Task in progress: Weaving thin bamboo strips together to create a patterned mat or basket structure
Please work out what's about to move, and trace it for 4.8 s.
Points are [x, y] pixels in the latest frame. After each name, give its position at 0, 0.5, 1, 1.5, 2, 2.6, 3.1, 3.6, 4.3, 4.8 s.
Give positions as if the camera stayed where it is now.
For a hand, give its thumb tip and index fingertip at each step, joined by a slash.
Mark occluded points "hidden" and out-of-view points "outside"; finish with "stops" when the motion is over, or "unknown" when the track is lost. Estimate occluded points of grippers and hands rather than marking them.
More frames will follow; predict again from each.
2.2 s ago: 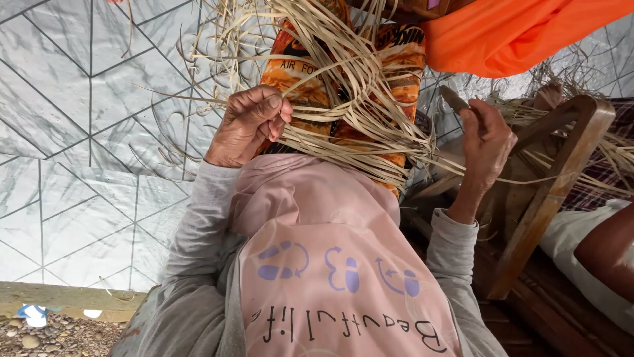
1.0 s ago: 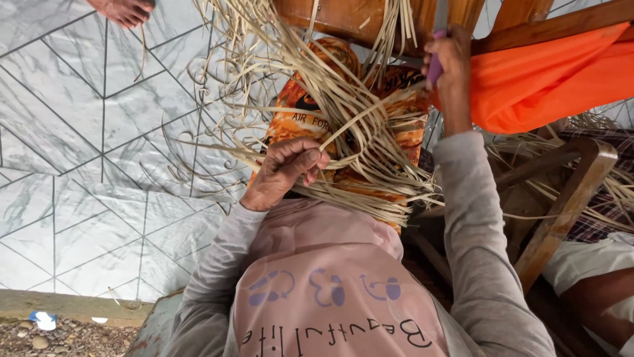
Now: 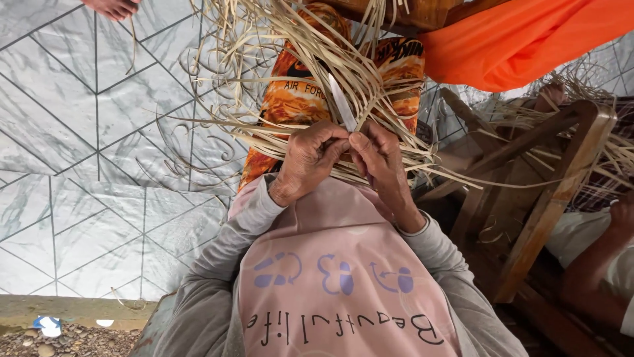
knife with purple handle: [352, 125] [376, 171] [404, 185] [402, 183] [423, 180] [377, 148] [389, 106] [390, 116] [409, 129] [410, 124]
long thin bamboo strip: [367, 114] [379, 144] [402, 150] [402, 156] [391, 149] [362, 98] [369, 109] [370, 117] [303, 96] [409, 116]
left hand: [347, 138]/[348, 136] [364, 156]/[377, 136] [384, 158]/[394, 154] [397, 156]/[402, 152] [380, 110]/[389, 109] [367, 100]/[367, 104] [374, 116]/[371, 121] [362, 109]/[362, 119] [171, 59]/[173, 65] [232, 53]/[167, 29]
right hand: [357, 133]/[355, 153] [374, 160]/[370, 181] [402, 167]/[392, 191] [405, 175]/[392, 196] [417, 182]/[396, 206] [369, 142]/[356, 164] [382, 119]/[362, 135] [395, 119]/[372, 140] [404, 127]/[397, 145] [396, 130]/[390, 147]

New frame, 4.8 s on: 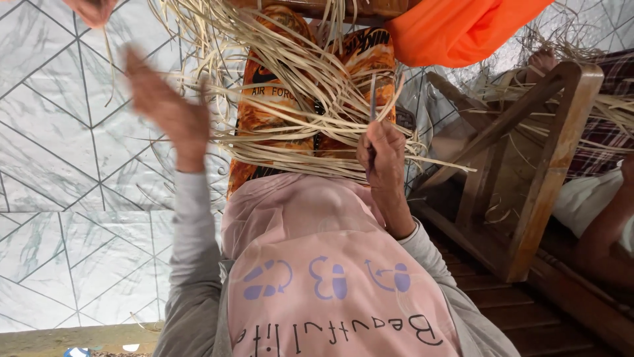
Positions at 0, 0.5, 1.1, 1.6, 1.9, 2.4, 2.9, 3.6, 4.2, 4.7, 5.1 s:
knife with purple handle: [373, 123] [368, 149] [436, 122] [439, 78] outside outside outside stops
long thin bamboo strip: [384, 112] [368, 135] [289, 122] [118, 106] [83, 40] [102, 48] [203, 23] outside outside [295, 9] [345, 34]
left hand: [209, 71]/[139, 57] [353, 157]/[342, 167] [97, 120]/[105, 135] outside [118, 82]/[119, 77] [143, 109]/[138, 99] [211, 110]/[221, 104] [246, 124]/[255, 124] [215, 141]/[222, 137] [259, 110]/[261, 105] [313, 88]/[314, 83]
right hand: [373, 128]/[370, 145] [367, 143]/[365, 165] [451, 114]/[431, 139] [434, 76]/[429, 101] [380, 1]/outside outside [267, 114]/[284, 115] outside outside outside [332, 81]/[331, 71]

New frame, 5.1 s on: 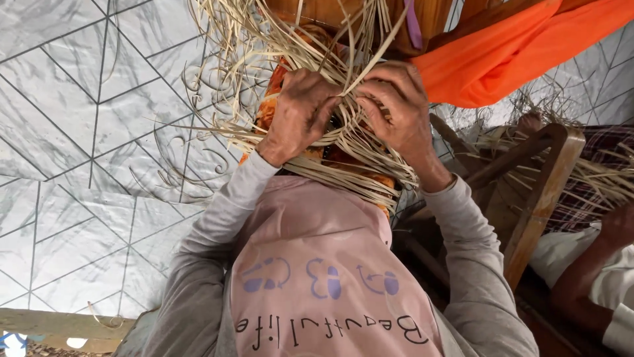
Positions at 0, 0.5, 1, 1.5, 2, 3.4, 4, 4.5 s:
long thin bamboo strip: [376, 58] [354, 69] hidden hidden hidden [439, 83] [420, 74] [422, 82]
left hand: [338, 100]/[340, 96] [350, 115]/[352, 107] [348, 119]/[329, 121] [340, 113]/[331, 110] [336, 113]/[338, 114] [343, 119]/[345, 113] [341, 101]/[344, 119] [348, 107]/[345, 103]
right hand: [357, 97]/[358, 88] [361, 112]/[368, 110] [364, 111]/[365, 111] [355, 108]/[358, 101] [353, 116]/[356, 110] [371, 100]/[369, 97] [358, 119]/[359, 116] [362, 119]/[366, 123]

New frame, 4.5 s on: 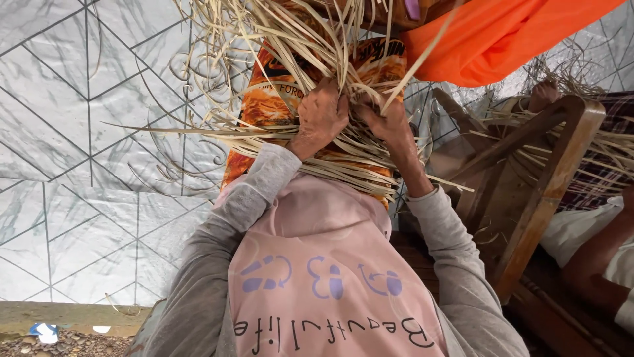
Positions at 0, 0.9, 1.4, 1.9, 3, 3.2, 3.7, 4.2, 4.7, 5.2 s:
partly woven bundle of bamboo strips: [349, 109] [351, 101] [354, 102] [357, 106] stops
long thin bamboo strip: [421, 58] [397, 31] [429, 65] [414, 32] [409, 36] [416, 42] [404, 42] [404, 43] [421, 45] hidden
left hand: [343, 90]/[339, 86] [346, 88]/[340, 100] [350, 82]/[343, 92] [352, 89]/[348, 87] [347, 86]/[352, 82] [352, 92]/[357, 83] [351, 90]/[351, 83] [361, 87]/[359, 90] [367, 88]/[366, 76] [368, 83]/[369, 68]
right hand: [357, 103]/[361, 108] [353, 95]/[354, 82] [360, 102]/[366, 99] [368, 84]/[366, 76] [378, 88]/[380, 73] [376, 90]/[376, 83] [376, 90]/[369, 76] [371, 86]/[377, 83] [373, 101]/[369, 85] [371, 118]/[383, 100]

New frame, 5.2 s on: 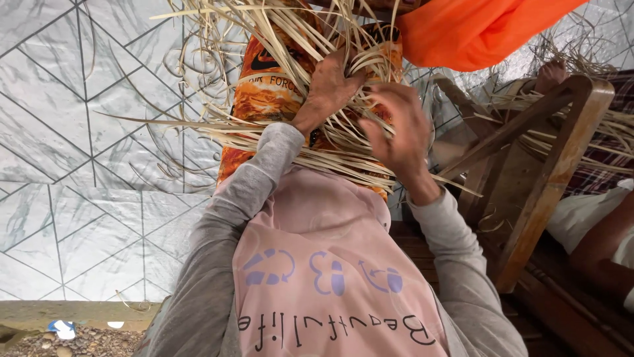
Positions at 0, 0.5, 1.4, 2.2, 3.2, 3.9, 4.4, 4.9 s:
partly woven bundle of bamboo strips: [355, 101] [351, 100] [329, 96] [321, 105] [318, 108] [317, 111] [318, 113] [320, 116]
left hand: [360, 77]/[361, 62] [363, 71]/[360, 63] [296, 2]/[296, 1] [305, 105]/[304, 108] [308, 106]/[308, 106] [310, 112]/[308, 106] [311, 109]/[311, 108] [311, 109]/[310, 103]
right hand: [361, 114]/[372, 94] [351, 102]/[365, 80] [397, 174]/[393, 146] [369, 115]/[365, 105] [338, 121]/[335, 124] [328, 118]/[328, 105] [326, 105]/[327, 102] [328, 118]/[329, 113]

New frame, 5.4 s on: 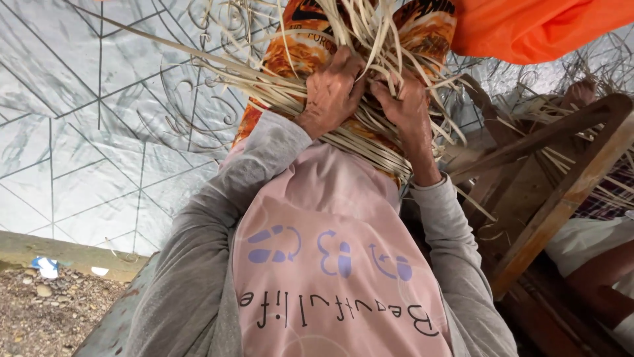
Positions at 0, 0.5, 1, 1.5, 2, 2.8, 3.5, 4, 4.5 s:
partly woven bundle of bamboo strips: [366, 84] [370, 76] [374, 69] [364, 77] [359, 69] [368, 69] [370, 71] [374, 80] [372, 88]
left hand: [360, 73]/[360, 66] [356, 71]/[354, 66] [372, 54]/[353, 67] [342, 15]/[341, 14] [350, 78]/[349, 77] [352, 66]/[354, 71] [357, 49]/[358, 36] [379, 92]/[360, 87] [384, 124]/[376, 107]
right hand: [375, 89]/[375, 83] [500, 101]/[489, 98] [485, 73]/[590, 97] [358, 100]/[360, 95] [359, 64]/[363, 80] [356, 82]/[347, 71] [414, 139]/[429, 151] [433, 126]/[441, 102] [391, 113]/[388, 109]

